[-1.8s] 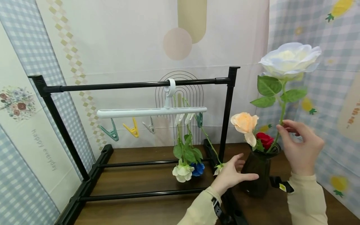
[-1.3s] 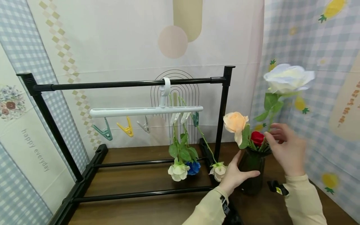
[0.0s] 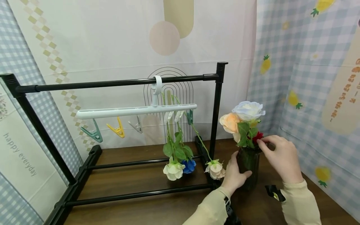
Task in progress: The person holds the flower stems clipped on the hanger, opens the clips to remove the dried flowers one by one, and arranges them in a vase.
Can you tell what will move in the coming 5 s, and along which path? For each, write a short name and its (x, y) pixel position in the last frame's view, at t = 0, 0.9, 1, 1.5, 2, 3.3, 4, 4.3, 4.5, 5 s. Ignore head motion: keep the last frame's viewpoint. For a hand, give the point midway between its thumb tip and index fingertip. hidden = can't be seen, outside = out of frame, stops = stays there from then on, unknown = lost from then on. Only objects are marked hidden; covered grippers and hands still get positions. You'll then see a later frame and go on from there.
cream yellow rose: (172, 157) (172, 157) (172, 157) (172, 157) (173, 158) (175, 173) (178, 177) (179, 181) (183, 185) (183, 192)
left hand: (246, 159) (226, 156) (217, 152) (166, 126) (170, 128) (170, 139) (169, 142) (169, 147) (170, 150) (176, 158)
right hand: (259, 141) (222, 142) (211, 140) (181, 124) (170, 117) (167, 120) (171, 124) (175, 141) (175, 156) (174, 170)

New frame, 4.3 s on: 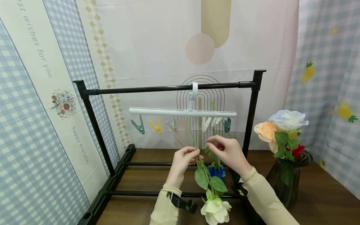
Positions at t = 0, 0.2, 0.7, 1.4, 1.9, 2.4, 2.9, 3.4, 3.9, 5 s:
cream yellow rose: (209, 184) (213, 189) (214, 196) (225, 203) (288, 199) (336, 158) outside outside outside (296, 135)
left hand: (200, 150) (202, 153) (207, 162) (213, 164) (225, 168) (244, 169) (263, 167) (280, 168) (286, 167) (286, 171)
right hand: (207, 144) (207, 159) (206, 172) (220, 175) (256, 160) unknown

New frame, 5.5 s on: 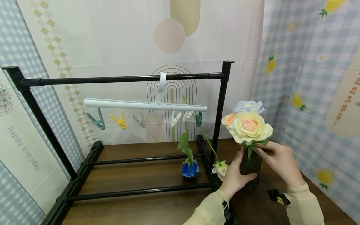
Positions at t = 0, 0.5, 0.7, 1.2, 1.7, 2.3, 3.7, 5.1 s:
deep blue rose: (188, 156) (188, 156) (188, 156) (188, 156) (188, 156) (190, 159) (191, 179) (171, 193)
pale blue clip hanger: (154, 106) (154, 106) (154, 106) (154, 106) (154, 106) (154, 106) (156, 107) (163, 104)
left hand: (250, 159) (247, 160) (243, 162) (220, 147) (187, 130) (188, 126) (189, 135) (184, 155)
right hand: (256, 150) (259, 150) (261, 153) (233, 167) (198, 142) (191, 122) (192, 117) (187, 155)

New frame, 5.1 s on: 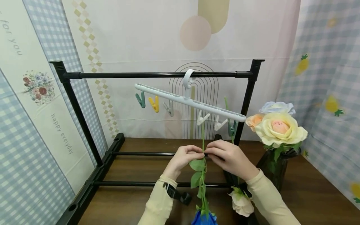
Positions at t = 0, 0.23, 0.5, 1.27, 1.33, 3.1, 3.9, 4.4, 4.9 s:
deep blue rose: (203, 189) (192, 194) (191, 195) (194, 202) (194, 202) hidden outside (356, 102) (339, 115)
left hand: (204, 153) (204, 157) (204, 159) (203, 161) (204, 161) (255, 168) (272, 163) (275, 162) (276, 161)
right hand: (208, 154) (203, 160) (203, 162) (205, 171) (205, 171) unknown

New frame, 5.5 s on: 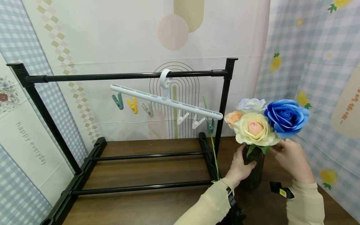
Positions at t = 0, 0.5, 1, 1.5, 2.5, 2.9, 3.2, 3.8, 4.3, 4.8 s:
deep blue rose: (285, 121) (287, 126) (290, 127) stops
pale peach rose with bare stem: (217, 166) (217, 166) (217, 166) (217, 166) (213, 176) (208, 175) (201, 175) (195, 173) (191, 172) (195, 171)
left hand: (252, 152) (252, 151) (252, 151) (244, 165) (217, 152) (218, 161) (215, 160) (211, 159) (205, 156) (205, 156)
right hand: (271, 146) (273, 146) (292, 148) (274, 168) (215, 128) (211, 125) (210, 126) (210, 126) (209, 128) (210, 141)

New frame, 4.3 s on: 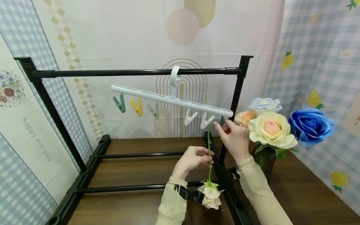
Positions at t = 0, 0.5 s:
pale blue clip hanger: (172, 100) (180, 101)
right hand: (220, 128) (220, 141)

